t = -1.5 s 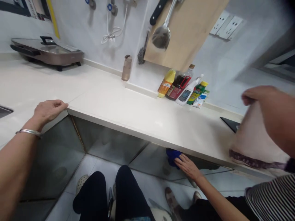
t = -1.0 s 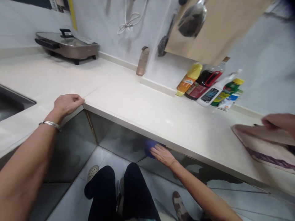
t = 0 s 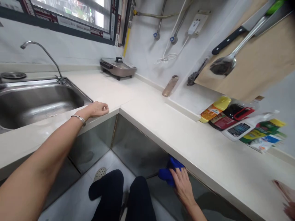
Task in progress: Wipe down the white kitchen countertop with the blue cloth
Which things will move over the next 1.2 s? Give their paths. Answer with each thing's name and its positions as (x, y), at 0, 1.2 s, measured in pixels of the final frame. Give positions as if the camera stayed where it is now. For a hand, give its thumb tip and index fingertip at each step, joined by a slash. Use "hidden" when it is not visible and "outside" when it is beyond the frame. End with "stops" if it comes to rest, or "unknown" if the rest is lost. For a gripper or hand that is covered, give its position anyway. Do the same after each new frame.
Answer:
blue cloth: (171, 172) (116, 125)
right hand: (174, 180)/(168, 169) (119, 125)/(119, 126)

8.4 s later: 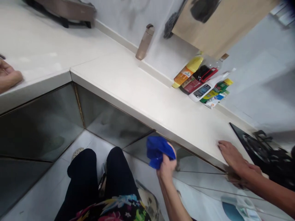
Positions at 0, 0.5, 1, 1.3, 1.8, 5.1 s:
blue cloth: (159, 151) (154, 136) (133, 123) (113, 111) (86, 97) (90, 133)
right hand: (161, 149)/(167, 147) (153, 143)/(150, 140) (133, 128)/(128, 125) (114, 117)/(108, 112) (86, 102)/(85, 101) (94, 140)/(92, 140)

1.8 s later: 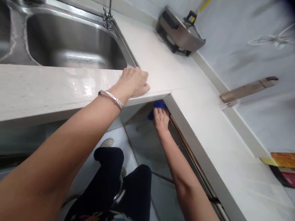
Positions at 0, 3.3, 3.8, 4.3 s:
blue cloth: (158, 108) (127, 129) (136, 146) (146, 169)
right hand: (155, 113)/(153, 110) (127, 137)/(125, 136) unknown

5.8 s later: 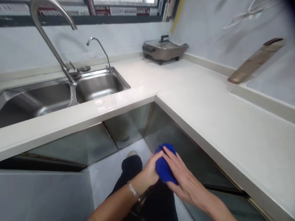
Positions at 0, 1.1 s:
blue cloth: (166, 163) (147, 90)
left hand: (161, 151)/(166, 150) (146, 99)/(150, 95)
right hand: (171, 177)/(164, 154) (218, 142)/(211, 132)

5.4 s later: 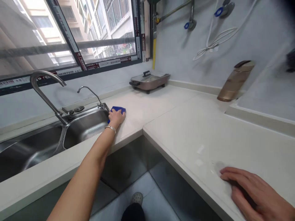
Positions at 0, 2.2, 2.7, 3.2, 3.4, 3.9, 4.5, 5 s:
blue cloth: (118, 112) (199, 103) (194, 101) (133, 110) (142, 118) (269, 196) (290, 210) outside
left hand: (124, 112)/(121, 111) (212, 107)/(210, 103) (203, 104)/(201, 101) (139, 112)/(137, 109) (149, 122)/(148, 117) (264, 217)/(292, 201) (127, 133)/(125, 134) (170, 135)/(166, 142)

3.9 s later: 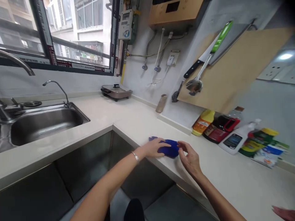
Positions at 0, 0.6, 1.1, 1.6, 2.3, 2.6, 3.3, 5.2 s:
blue cloth: (166, 147) (171, 152) (171, 160) (144, 125) (189, 137) (208, 159) (175, 165) (213, 149)
left hand: (165, 156)/(171, 147) (102, 128)/(99, 131) (132, 129)/(129, 134) (131, 123)/(130, 129) (130, 123)/(129, 128) (131, 122)/(129, 126) (131, 123)/(128, 125) (129, 124)/(125, 126)
right hand: (180, 149)/(177, 143) (164, 155)/(164, 147) (169, 166)/(167, 156) (138, 127)/(138, 123) (183, 135)/(185, 133) (200, 155)/(202, 152) (164, 171)/(165, 159) (206, 143)/(208, 143)

